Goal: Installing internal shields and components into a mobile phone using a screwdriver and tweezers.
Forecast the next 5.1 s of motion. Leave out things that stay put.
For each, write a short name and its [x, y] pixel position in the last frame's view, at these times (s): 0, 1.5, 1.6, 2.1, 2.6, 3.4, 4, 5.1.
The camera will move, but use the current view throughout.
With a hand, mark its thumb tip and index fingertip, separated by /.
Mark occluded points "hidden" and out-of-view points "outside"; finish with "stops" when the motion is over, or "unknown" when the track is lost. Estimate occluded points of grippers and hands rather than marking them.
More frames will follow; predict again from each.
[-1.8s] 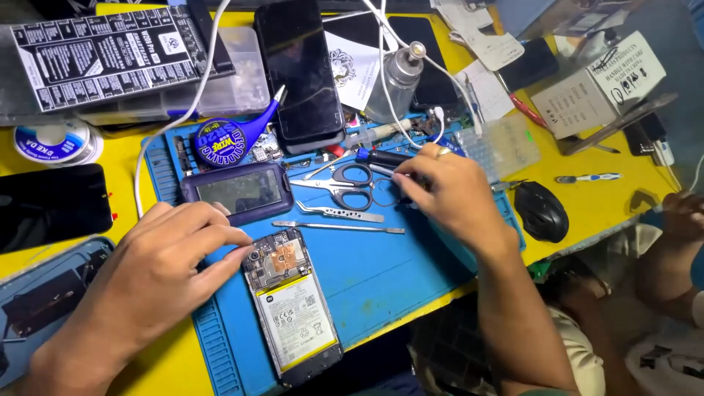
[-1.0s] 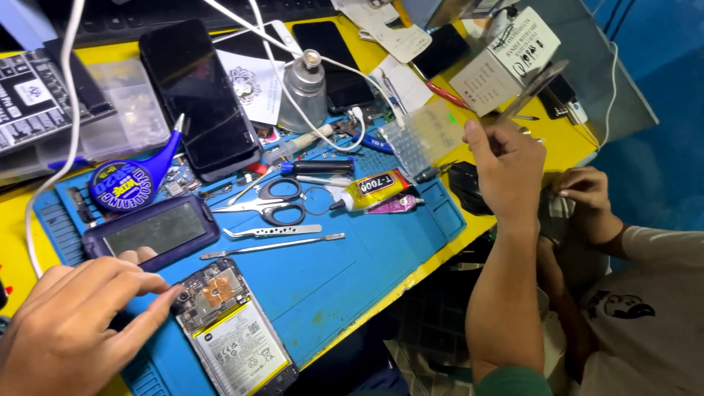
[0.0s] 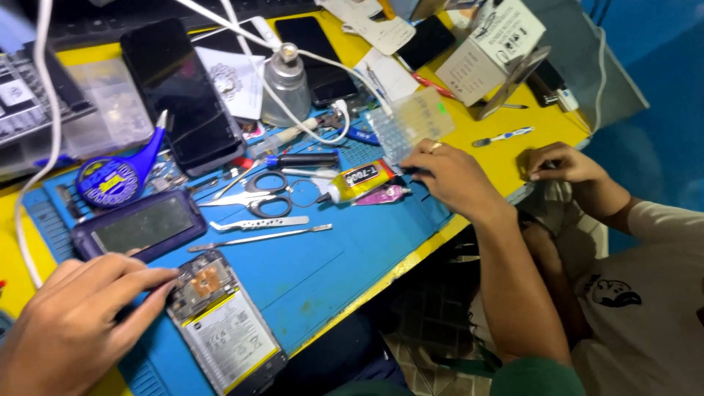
silver precision screwdriver: [409, 171] [319, 362] [315, 364] [294, 374] [280, 384] [274, 378] [268, 381] [314, 292]
left hand: [168, 293]/[171, 276] [269, 370]/[258, 369] [267, 368]/[257, 368] [267, 369]/[258, 372] [256, 366]/[248, 378] [264, 376]/[251, 356] [216, 393]/[228, 385] outside
right hand: [417, 178]/[399, 164] [330, 360]/[311, 348] [340, 351]/[304, 353] [303, 377]/[297, 375] outside outside/[272, 395] outside [313, 267]/[308, 224]

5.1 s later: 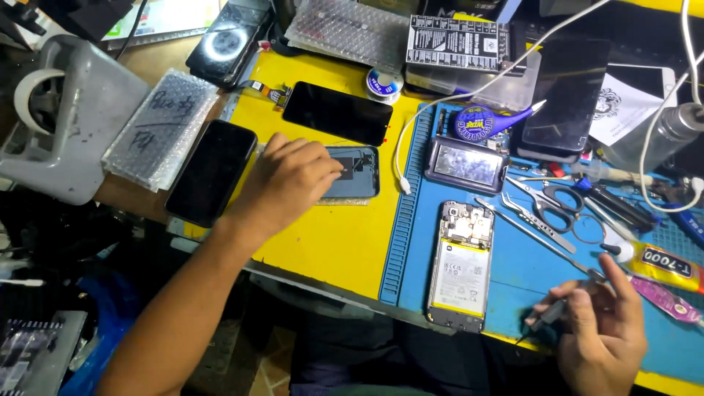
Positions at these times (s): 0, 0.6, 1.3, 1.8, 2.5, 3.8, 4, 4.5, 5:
silver precision screwdriver: [553, 311] [585, 326] [539, 345] [485, 331] [459, 326] [454, 321] [458, 322] [473, 322] [473, 326]
left hand: [333, 178]/[341, 167] [352, 178]/[359, 169] [463, 324]/[464, 315] [427, 311]/[437, 305] [422, 319]/[433, 312] [361, 167]/[360, 164] [367, 165]/[363, 160] [364, 164]/[367, 161] [433, 308]/[416, 316]
right hand: [579, 292]/[604, 258] [597, 323]/[642, 306] [526, 354]/[592, 350] [498, 349]/[511, 340] [462, 352]/[457, 330] [474, 336]/[452, 320] [455, 344]/[457, 326] [490, 343]/[487, 317] [495, 359]/[485, 338]

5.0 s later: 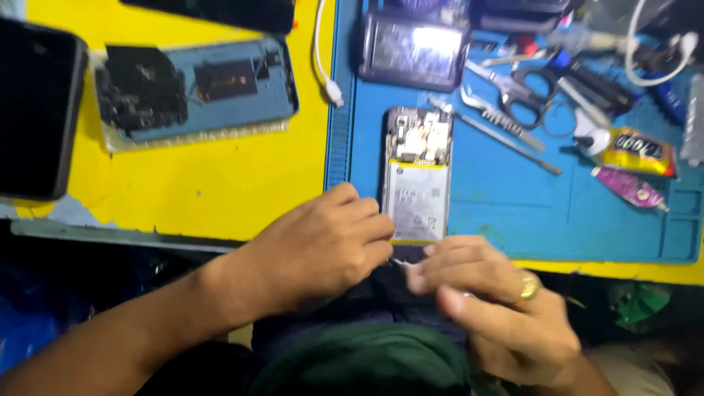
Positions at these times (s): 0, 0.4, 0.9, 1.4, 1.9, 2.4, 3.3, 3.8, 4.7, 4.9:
silver precision screwdriver: [429, 277] [438, 283] [512, 275] [493, 276] [496, 285] hidden hidden [509, 125] [531, 112] [531, 112]
curved metal tweezers: [504, 121] [504, 121] [504, 121] [504, 121] [504, 121] [504, 121] [504, 121] [504, 121] [515, 105] [489, 198]
opened phone with exposed battery: [417, 183] [417, 183] [420, 182] [418, 179] [424, 178] [399, 167] [423, 172] [421, 176] [444, 186] [435, 184]
left hand: [382, 249]/[362, 262] [390, 249]/[371, 263] [405, 257]/[380, 269] [436, 264]/[421, 247] [438, 268]/[442, 247] [404, 240]/[397, 241] [444, 256]/[427, 256] [449, 251]/[438, 245] [444, 315]/[464, 303] [432, 280]/[438, 259]
right hand: [459, 313]/[446, 295] [446, 302]/[464, 310] [519, 285]/[584, 280] [526, 297]/[521, 276] [473, 310]/[497, 301] [562, 360]/[534, 315] [603, 341]/[586, 325] [525, 164]/[493, 124] [530, 119]/[528, 108] [504, 214]/[493, 190]

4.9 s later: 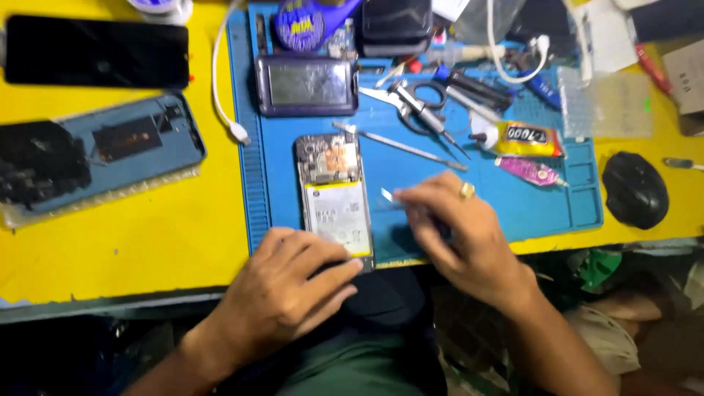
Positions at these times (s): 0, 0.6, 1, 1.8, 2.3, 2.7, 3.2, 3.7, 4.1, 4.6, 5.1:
silver precision screwdriver: [429, 119] [429, 119] [429, 119] [429, 119] [429, 119] [429, 119] [429, 119] [429, 119] [429, 119] [452, 185] [346, 297]
curved metal tweezers: [401, 204] [385, 267] [384, 267] [383, 267] [426, 230] [419, 227] [378, 275] [402, 248] [460, 101] stops
left hand: [355, 290]/[357, 269] [365, 270]/[363, 253] [363, 269]/[363, 253] [370, 271]/[365, 253] [368, 274]/[364, 259] [367, 273]/[362, 262] [354, 277]/[364, 224] [344, 276]/[342, 258] [346, 282]/[344, 262] [336, 280]/[342, 261] [325, 286]/[342, 261]
right hand: [410, 217]/[395, 197] [402, 278]/[386, 253] [399, 276]/[383, 252] [398, 277]/[385, 259] [432, 240]/[425, 224] [423, 234]/[418, 219] [378, 291]/[371, 253] [394, 265]/[386, 226] [447, 105]/[450, 86] [429, 190]/[449, 164] [355, 303]/[356, 296]

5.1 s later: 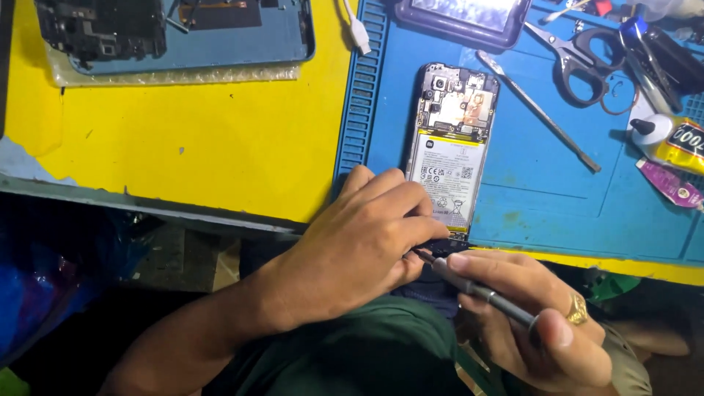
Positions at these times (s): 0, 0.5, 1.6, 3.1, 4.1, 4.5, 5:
silver precision screwdriver: [484, 294] [460, 291] [475, 262] [558, 108] stops
left hand: [412, 256]/[445, 234] [419, 261]/[440, 236] [418, 244]/[447, 224] [538, 79]/[502, 78] outside outside outside
right hand: [475, 297]/[551, 318] [451, 311]/[489, 306] [523, 301]/[596, 308] [590, 25]/outside outside [628, 1]/outside [632, 8]/outside

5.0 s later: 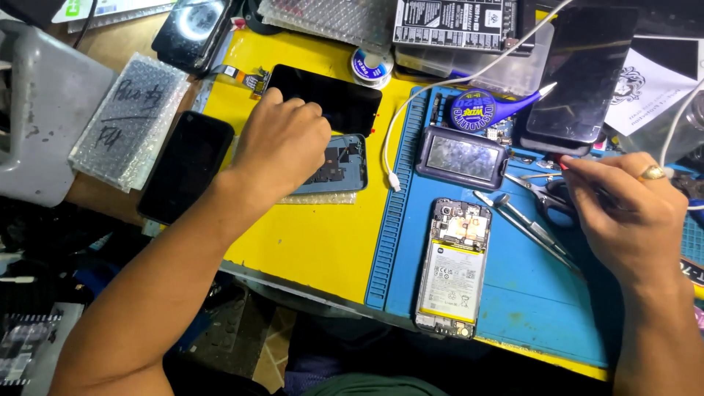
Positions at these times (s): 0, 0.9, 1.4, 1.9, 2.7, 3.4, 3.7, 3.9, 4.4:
thin black antenna cable: hidden hidden hidden [330, 113] [510, 283] [501, 280] [497, 275] [498, 277] [484, 277]
left hand: [321, 143]/[314, 148] [344, 146]/[345, 154] [348, 144]/[349, 148] [332, 109]/[326, 111] [477, 358]/[458, 344] [440, 310]/[432, 303] [439, 317]/[423, 308] [436, 315]/[420, 307] [432, 317]/[404, 315]
right hand: [567, 171]/[568, 161] [561, 176]/[562, 162] [564, 177]/[563, 164] [567, 173]/[566, 166] [495, 322]/[490, 326] [491, 330]/[489, 300] [492, 327]/[491, 293] [494, 327]/[494, 291] [479, 324]/[484, 281]

